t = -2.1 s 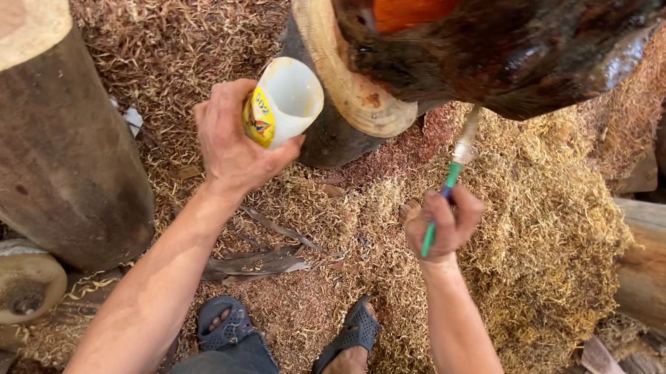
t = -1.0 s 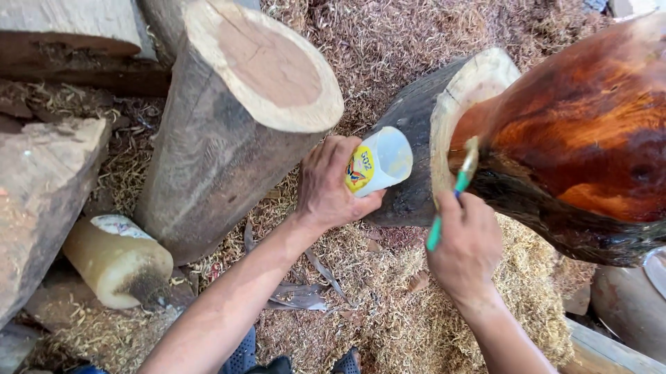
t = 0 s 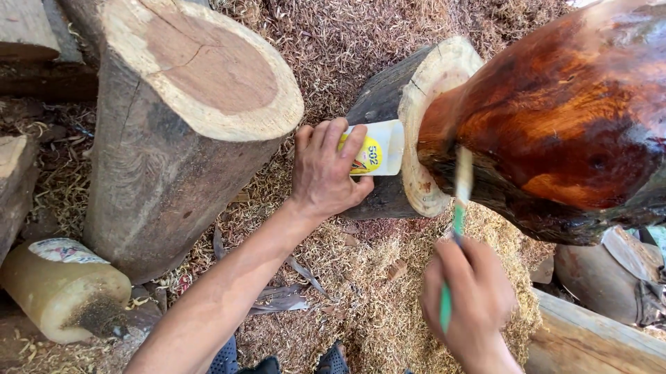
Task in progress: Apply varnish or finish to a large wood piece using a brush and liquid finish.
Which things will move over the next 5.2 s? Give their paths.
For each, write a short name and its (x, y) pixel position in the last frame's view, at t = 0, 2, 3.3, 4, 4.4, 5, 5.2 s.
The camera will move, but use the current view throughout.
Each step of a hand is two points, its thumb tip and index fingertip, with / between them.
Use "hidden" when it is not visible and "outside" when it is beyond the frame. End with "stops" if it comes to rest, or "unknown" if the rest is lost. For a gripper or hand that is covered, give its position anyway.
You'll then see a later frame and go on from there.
white plastic cup with yellow 502 label: (373, 149) (360, 161) (401, 233) (522, 257) (529, 291) (495, 277) (490, 271)
green-handled paintbrush: (457, 226) outside (451, 304) outside outside outside outside
left hand: (366, 174)/(361, 128) (354, 192)/(344, 140) (391, 253)/(394, 221) (487, 287)/(528, 225) (495, 320)/(537, 268) (469, 305)/(499, 251) (466, 296)/(492, 243)
right hand: (436, 253)/(442, 240) (665, 189)/(664, 196) (440, 328)/(448, 323) outside outside outside outside

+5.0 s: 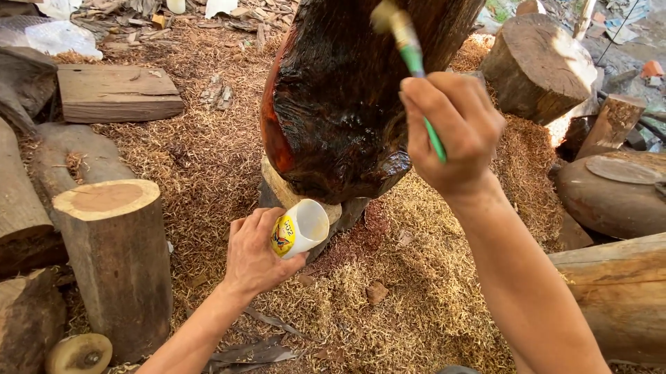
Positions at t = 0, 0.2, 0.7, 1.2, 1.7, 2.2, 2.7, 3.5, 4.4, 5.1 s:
white plastic cup with yellow 502 label: (299, 229) (299, 227) (281, 220) (304, 203) (362, 192) (582, 79) (614, 91) (653, 30) (596, 72) (639, 59)
green-handled paintbrush: (414, 71) (365, 141) outside outside outside outside outside outside outside outside
left hand: (299, 256)/(281, 211) (297, 252)/(281, 209) (288, 248)/(264, 195) (307, 221)/(279, 183) (411, 246)/(293, 155) outside/(494, 16) (664, 124)/(573, 50) outside (626, 81)/(580, 60) (654, 62)/(644, 51)
right hand: (406, 92)/(406, 90) (370, 161)/(372, 162) outside outside outside outside outside outside outside outside

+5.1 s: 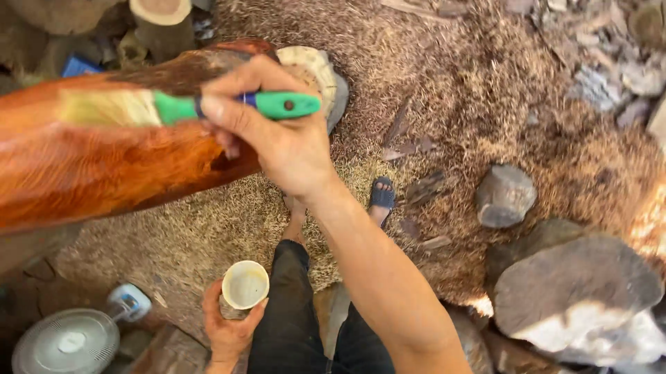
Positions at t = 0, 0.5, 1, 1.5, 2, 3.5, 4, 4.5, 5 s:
white plastic cup with yellow 502 label: (243, 287) (254, 316) (251, 309) (212, 317) (243, 329) (261, 203) (266, 215) (268, 193) (265, 197)
green-handled paintbrush: (187, 108) (270, 160) (322, 185) (282, 143) (128, 154) (320, 179) (305, 228) (317, 192) (330, 184)
left hand: (261, 301)/(224, 282) (278, 326)/(233, 313) (273, 318)/(231, 300) (237, 326)/(187, 316) (269, 333)/(216, 327) (271, 204)/(247, 211) (281, 220)/(259, 224) (281, 196)/(255, 200) (278, 199)/(252, 203)
right hand: (216, 114)/(219, 115) (276, 158)/(277, 156) (324, 186)/(323, 182) (292, 134)/(292, 127) (178, 135)/(174, 126) (331, 183)/(333, 184) (313, 234)/(309, 231) (321, 195)/(326, 196) (338, 190)/(335, 189)

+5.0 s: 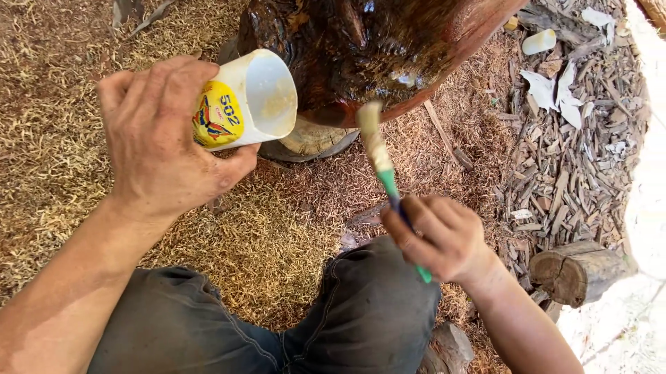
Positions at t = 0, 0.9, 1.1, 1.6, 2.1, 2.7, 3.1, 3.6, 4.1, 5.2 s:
white plastic cup with yellow 502 label: (246, 101) (236, 87) (222, 83) (208, 82) (165, 97) (208, 143) (213, 142) (179, 126) (186, 136) (220, 180)
green-handled paintbrush: (391, 190) (399, 178) (334, 175) (356, 195) (333, 174) (308, 204) (372, 182) (440, 210) (391, 195) (426, 169)
left hand: (251, 138)/(215, 73) (242, 133)/(190, 62) (234, 131)/(174, 56) (227, 128)/(157, 49) (187, 134)/(120, 75) (225, 170)/(181, 121) (223, 168)/(187, 124) (185, 157)/(152, 112) (186, 167)/(159, 116) (215, 213)/(200, 143)
right hand: (395, 212)/(394, 205) (397, 198)/(391, 194) (342, 195)/(338, 186) (356, 210)/(354, 197) (322, 205)/(326, 184) (308, 221)/(296, 209) (365, 212)/(361, 210) (387, 226)/(387, 228) (391, 209)/(391, 208) (435, 175)/(433, 171)

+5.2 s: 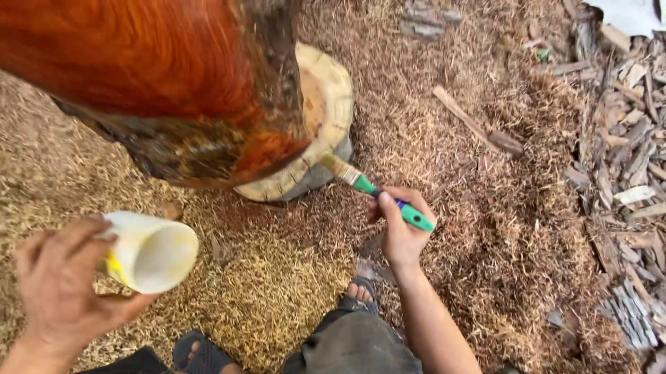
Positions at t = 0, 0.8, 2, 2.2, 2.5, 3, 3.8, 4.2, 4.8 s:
white plastic cup with yellow 502 label: (149, 252) (154, 251) (41, 170) (14, 189) outside outside (41, 235) (100, 236) (103, 240)
green-handled paintbrush: (373, 190) (398, 265) (175, 210) (155, 216) (124, 158) (55, 154) (11, 168) (50, 169) (107, 236)
left hand: (159, 280)/(107, 232) (184, 289)/(104, 264) (100, 207)/outside (79, 217)/outside (52, 237)/outside outside (70, 247)/(19, 244) (126, 247)/(76, 246) (128, 250)/(78, 247)
right hand: (385, 196)/(383, 191) (435, 266)/(428, 257) (190, 257)/(189, 239) (169, 245)/(165, 235) (154, 212)/(141, 192) (61, 169)/(74, 174) (19, 173)/(47, 162) (32, 168)/(51, 164) (88, 223)/(106, 220)

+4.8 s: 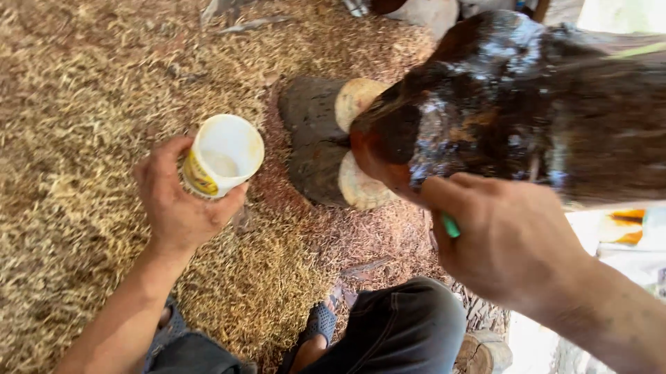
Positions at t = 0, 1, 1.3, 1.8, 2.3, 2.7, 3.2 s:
white plastic cup with yellow 502 label: (222, 156) (217, 168) (221, 168) (246, 196) (395, 223) (489, 236) (424, 184)
green-handled paintbrush: (445, 218) (389, 110) (398, 109) (389, 156) (479, 315) (595, 316) (638, 310)
left hand: (237, 182)/(189, 145) (236, 192)/(188, 158) (238, 192)/(191, 158) (256, 225)/(211, 181) (372, 266)/(393, 212) (449, 271)/(521, 233) (388, 215)/(440, 165)
right hand: (465, 210)/(453, 208) (386, 110)/(380, 117) (381, 112)/(383, 119) (380, 141)/(393, 150) (475, 351)/(488, 336) (573, 334)/(599, 333) (638, 326)/(636, 337)

